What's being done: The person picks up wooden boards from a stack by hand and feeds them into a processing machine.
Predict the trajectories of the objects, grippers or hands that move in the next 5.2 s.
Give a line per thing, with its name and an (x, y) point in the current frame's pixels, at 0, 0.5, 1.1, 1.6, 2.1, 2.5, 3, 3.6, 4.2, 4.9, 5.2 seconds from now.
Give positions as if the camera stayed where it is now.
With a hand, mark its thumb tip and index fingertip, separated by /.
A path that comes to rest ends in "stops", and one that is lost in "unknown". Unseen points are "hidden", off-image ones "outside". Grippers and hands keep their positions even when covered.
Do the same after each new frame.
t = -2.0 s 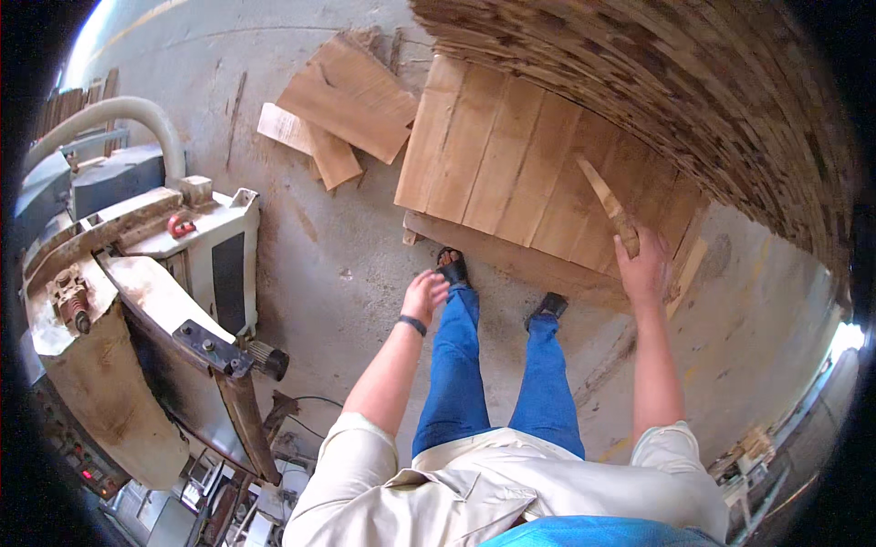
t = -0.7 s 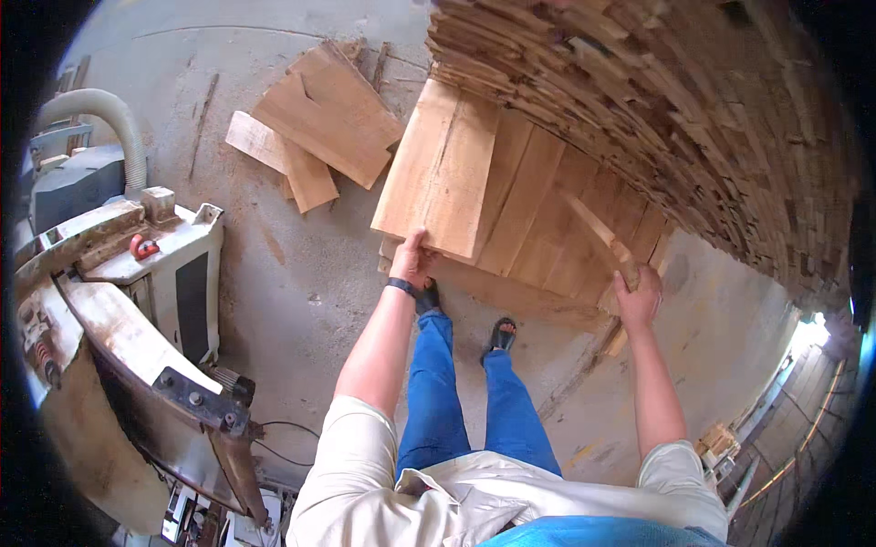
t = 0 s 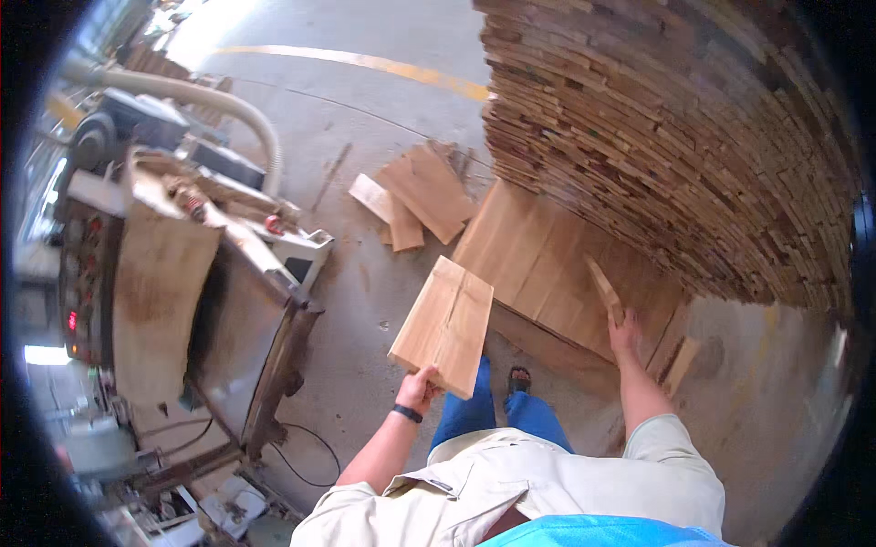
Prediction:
wide reddish wooden board: (605, 290) (604, 356) (435, 363) (283, 380) (250, 360) (248, 356) (236, 349) (220, 328) (213, 321) (205, 310) (205, 310)
pair of light wooden boards: (445, 325) (335, 395) (243, 459) (235, 424) (235, 402) (229, 404) (225, 396) (210, 371) (202, 364) (197, 355) (193, 352)
left hand: (435, 369)/(435, 364) (355, 468)/(355, 442) (276, 491)/(274, 475) (272, 461)/(275, 450) (283, 435)/(285, 426) (279, 442)/(283, 436) (270, 433)/(276, 426) (236, 394)/(240, 391) (215, 378)/(225, 372) (204, 360)/(209, 358) (208, 355)/(214, 350)
right hand: (612, 316)/(626, 309) (615, 351)/(616, 346) (504, 385)/(500, 369) (352, 393)/(351, 378) (308, 384)/(316, 381) (323, 380)/(330, 360) (311, 371)/(290, 361) (261, 335)/(251, 328) (238, 317)/(231, 311) (283, 346)/(273, 339) (344, 360)/(343, 350)

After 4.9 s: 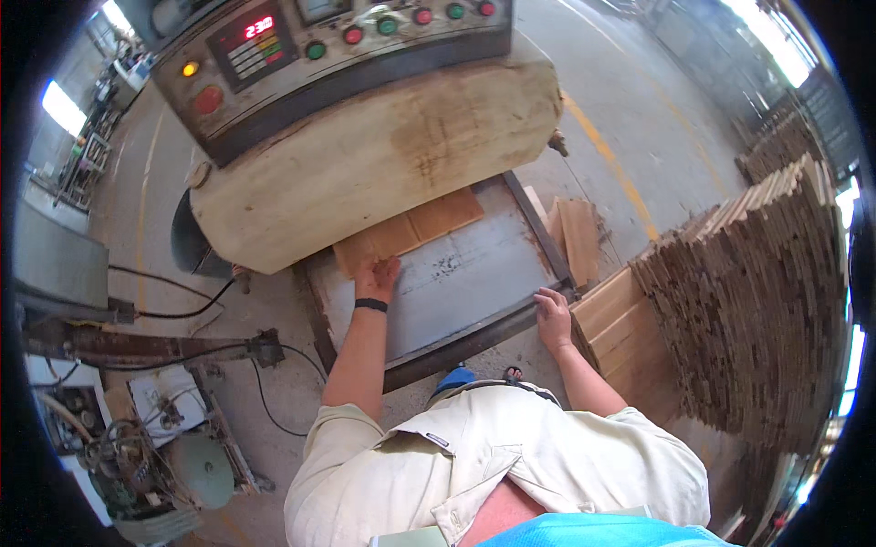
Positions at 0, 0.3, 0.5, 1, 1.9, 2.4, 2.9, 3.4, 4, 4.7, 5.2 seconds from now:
pair of light wooden boards: (620, 325) (620, 325) (620, 325) (620, 325) (620, 325) (620, 325) (616, 336) (631, 335) (622, 343) (630, 338) (633, 342)
wide brown wooden board: hidden (635, 363) (635, 363) (635, 363) (635, 363) (635, 363) (635, 363) (635, 363) (635, 363) (638, 365) (642, 381)
left hand: (372, 253)/(376, 254) (394, 254)/(399, 253) (474, 289)/(476, 284) (595, 415)/(597, 414) (650, 371)/(648, 374) (607, 362)/(606, 364) (587, 379)/(585, 381) (593, 360)/(583, 360) (605, 348)/(598, 345) (629, 339)/(619, 340) (624, 347)/(621, 348)
right hand: (541, 308)/(537, 297) (570, 345)/(571, 337) (563, 399)/(567, 392) (549, 493)/(550, 490) (578, 461)/(576, 460) (606, 394)/(600, 393) (601, 373)/(587, 378) (609, 372)/(604, 372) (610, 400)/(600, 398) (619, 390)/(612, 390) (619, 411)/(617, 414)

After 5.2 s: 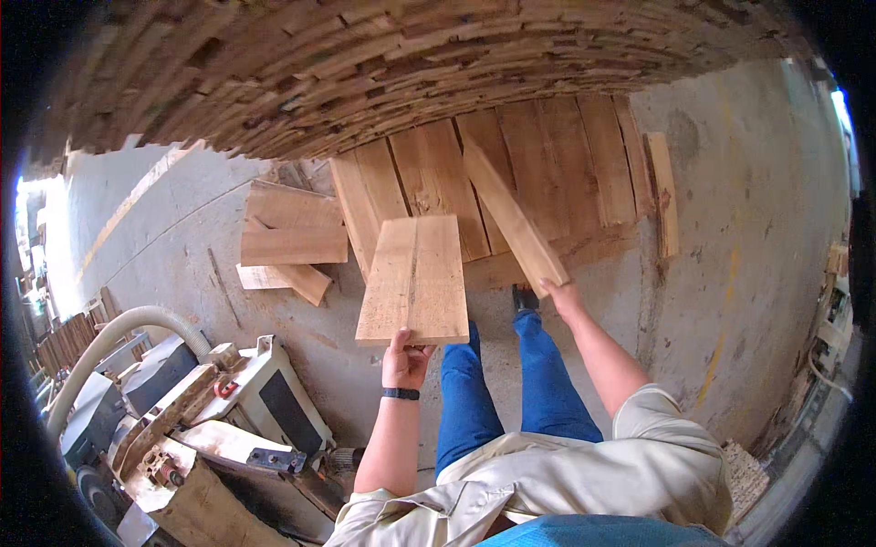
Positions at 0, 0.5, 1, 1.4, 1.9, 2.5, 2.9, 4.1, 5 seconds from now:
pair of light wooden boards: (413, 279) (358, 369) (328, 477) outside outside outside outside (298, 535) (287, 535)
wide brown wooden board: (513, 219) (558, 346) (586, 352) (533, 388) (349, 514) (301, 515) (301, 524) (272, 510) (257, 520)
left hand: (406, 331)/(409, 326) (361, 384)/(367, 376) (362, 493)/(357, 474) outside outside (372, 542)/(369, 531) (378, 543)/(362, 542) (327, 525)/(311, 523) (299, 525)/(288, 523)
right hand: (541, 284)/(549, 275) (578, 359)/(587, 348) (602, 362)/(606, 347) (588, 404)/(588, 375) (436, 521)/(417, 501) (347, 512)/(343, 496) (353, 509)/(322, 506) (289, 493)/(276, 490) (307, 517)/(298, 517)

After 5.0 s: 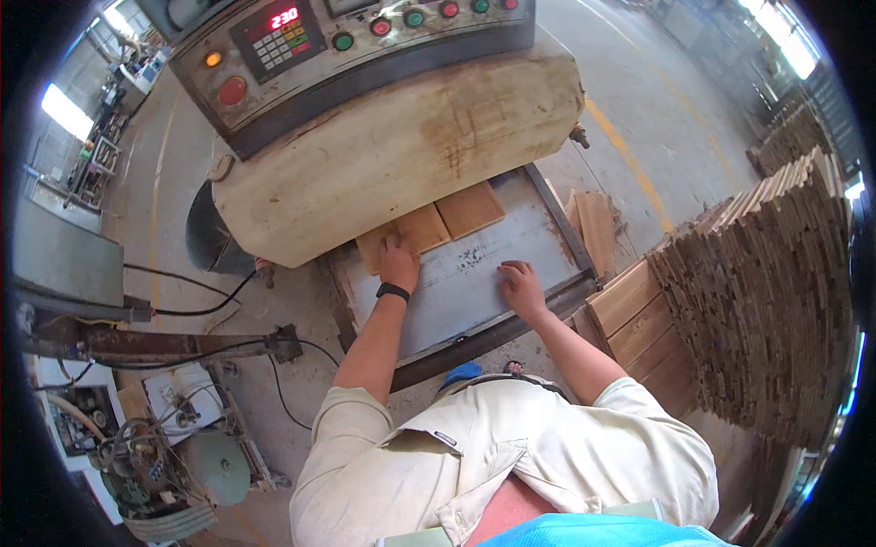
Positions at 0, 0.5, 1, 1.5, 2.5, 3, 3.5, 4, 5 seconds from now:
left hand: (413, 255)/(405, 236) (502, 302)/(503, 282) (570, 384)/(585, 370) (608, 470)/(625, 463) (670, 406)/(677, 400) (627, 419)/(630, 411) (612, 428)/(612, 420) (619, 423)/(619, 415) (649, 375)/(648, 370)
right hand: (507, 283)/(502, 271) (570, 363)/(574, 355) (539, 468)/(543, 465) (522, 509)/(520, 508) (619, 462)/(617, 460) (634, 420)/(630, 419) (629, 408)/(623, 408) (639, 412)/(632, 411) (658, 431)/(655, 434)

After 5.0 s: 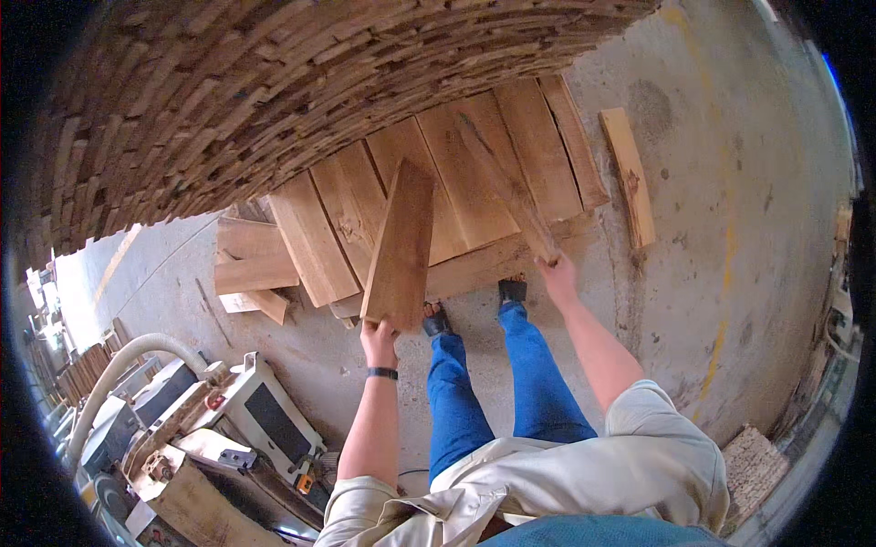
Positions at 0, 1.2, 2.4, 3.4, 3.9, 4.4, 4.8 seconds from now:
narrow brown wooden board: (401, 243) (331, 417) outside (289, 537) (275, 532) (266, 530) (263, 534)
knotty brown wooden board: (506, 187) (545, 344) (296, 514) (263, 515) (249, 507) (243, 510) (240, 518)
left hand: (388, 316)/(381, 308) (333, 441)/(335, 435) outside (326, 534)/(328, 520) (300, 532)/(300, 518) (284, 529)/(282, 518) (279, 525)/(277, 517)
right hand: (537, 259)/(546, 253) (567, 386)/(569, 369) (344, 528)/(340, 520) (294, 512)/(300, 497) (263, 501)/(272, 487) (249, 498)/(253, 489) (255, 504)/(255, 496)

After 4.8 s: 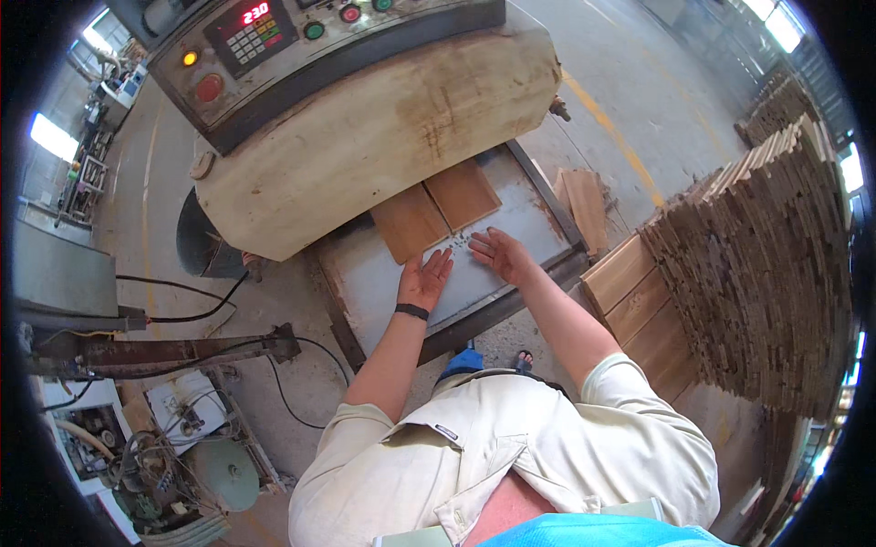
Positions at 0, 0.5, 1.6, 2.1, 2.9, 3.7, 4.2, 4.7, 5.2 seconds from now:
smooth tan wooden board: (671, 389) (671, 389) (671, 389) (671, 389) (671, 389) (669, 387) (688, 391) (678, 380) (658, 373)
narrow rough-edged wooden board: (676, 404) (676, 404) (676, 404) (676, 404) (676, 404) (676, 404) (676, 404) (670, 405) (646, 438)
left hand: (421, 254)/(428, 250) (506, 305)/(513, 304) (668, 418)/(669, 420) (705, 386)/(702, 389) (651, 414)/(645, 416) (651, 411)/(645, 412) (670, 402)/(665, 405) (667, 382)/(664, 379) (648, 371)/(643, 367)
right hand: (493, 232)/(485, 229) (580, 350)/(578, 345) (552, 485)/(552, 483) (617, 468)/(616, 466) (652, 422)/(651, 424) (649, 423)/(644, 421) (673, 418)/(670, 415) (668, 424)/(661, 424) (646, 462)/(646, 462)

